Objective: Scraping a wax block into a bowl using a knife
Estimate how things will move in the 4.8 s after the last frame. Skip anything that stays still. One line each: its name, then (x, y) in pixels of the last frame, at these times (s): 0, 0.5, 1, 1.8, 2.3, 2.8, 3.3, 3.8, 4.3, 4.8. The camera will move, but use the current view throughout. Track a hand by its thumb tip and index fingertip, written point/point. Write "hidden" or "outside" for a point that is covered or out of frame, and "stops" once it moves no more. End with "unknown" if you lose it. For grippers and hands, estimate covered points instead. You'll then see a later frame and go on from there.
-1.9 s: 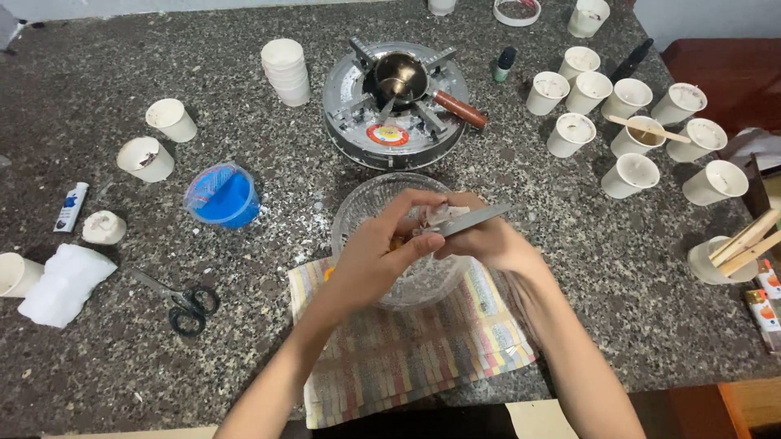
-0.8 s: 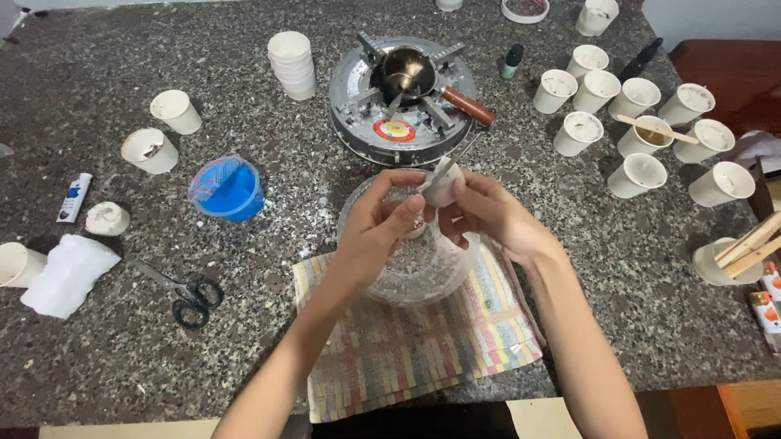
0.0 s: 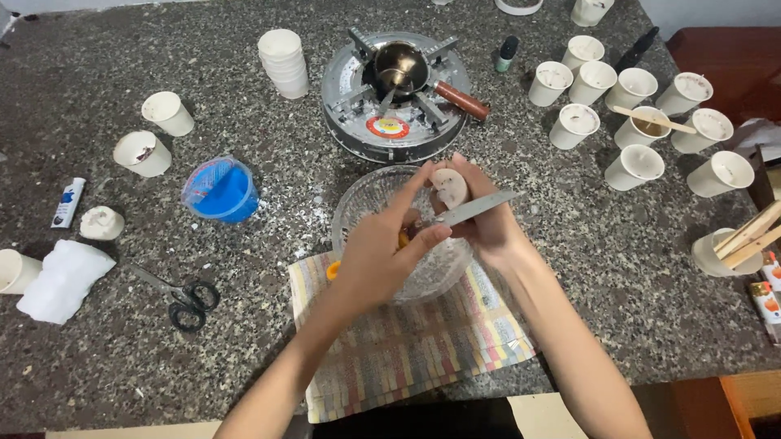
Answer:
knife with orange handle: (433, 223) (438, 227) (436, 227) (438, 226) (431, 216) (426, 202) (441, 183) (445, 179) (444, 177) (451, 163)
small white wax block: (449, 188) (453, 190) (453, 191) (452, 195) (446, 187) (462, 173) (472, 152) (464, 174) (461, 169) (470, 174)
left hand: (444, 230)/(430, 166) (452, 237)/(436, 172) (454, 237)/(435, 172) (456, 233)/(437, 176) (448, 220)/(433, 171) (455, 207)/(431, 160) (467, 188)/(466, 143) (454, 187)/(459, 159) (435, 194)/(443, 163) (440, 185)/(441, 160)
right hand: (458, 156)/(435, 174) (461, 160)/(432, 182) (459, 162)/(427, 179) (462, 172)/(436, 188) (439, 167)/(423, 174) (486, 148)/(448, 171) (490, 133)/(444, 142) (478, 143)/(460, 177) (474, 145)/(461, 184) (477, 145)/(453, 177)

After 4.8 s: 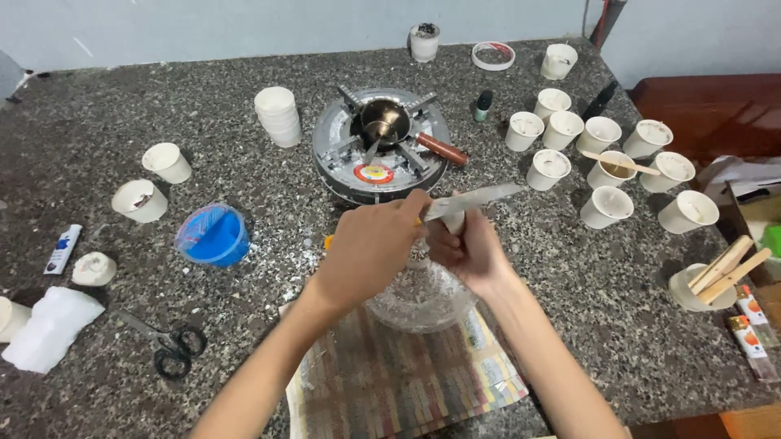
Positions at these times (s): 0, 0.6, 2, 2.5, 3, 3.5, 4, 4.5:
knife with orange handle: (431, 210) (437, 232) (448, 238) (449, 240) (451, 234) (448, 236) (455, 237) (456, 235)
small white wax block: (451, 218) (451, 208) (463, 208) (463, 210) (466, 208) (461, 208) (481, 201) (476, 203)
left hand: (421, 231)/(423, 206) (437, 243)/(435, 199) (462, 248)/(454, 183) (460, 251)/(454, 189) (468, 244)/(460, 190) (470, 240)/(470, 188) (469, 249)/(468, 188) (466, 243)/(467, 186)
right hand: (457, 191)/(435, 221) (452, 191)/(448, 212) (465, 183)/(457, 212) (470, 182)/(466, 218) (471, 184)/(461, 210) (479, 175)/(449, 197) (509, 174)/(470, 194) (493, 177)/(467, 209)

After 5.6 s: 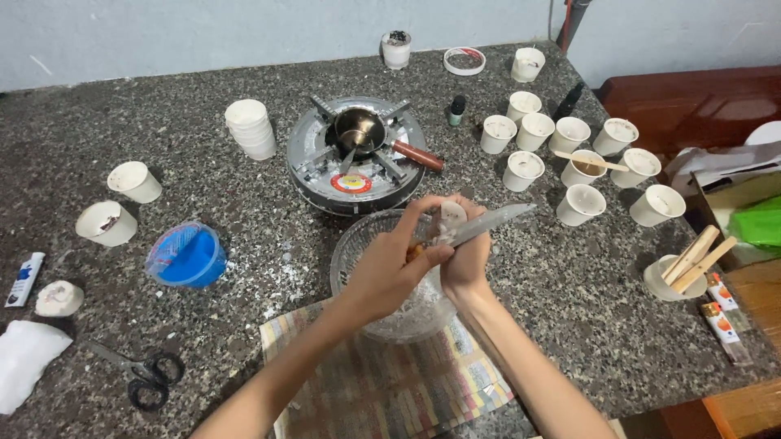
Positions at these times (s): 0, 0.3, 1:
knife with orange handle: (439, 243) (429, 229) (435, 242)

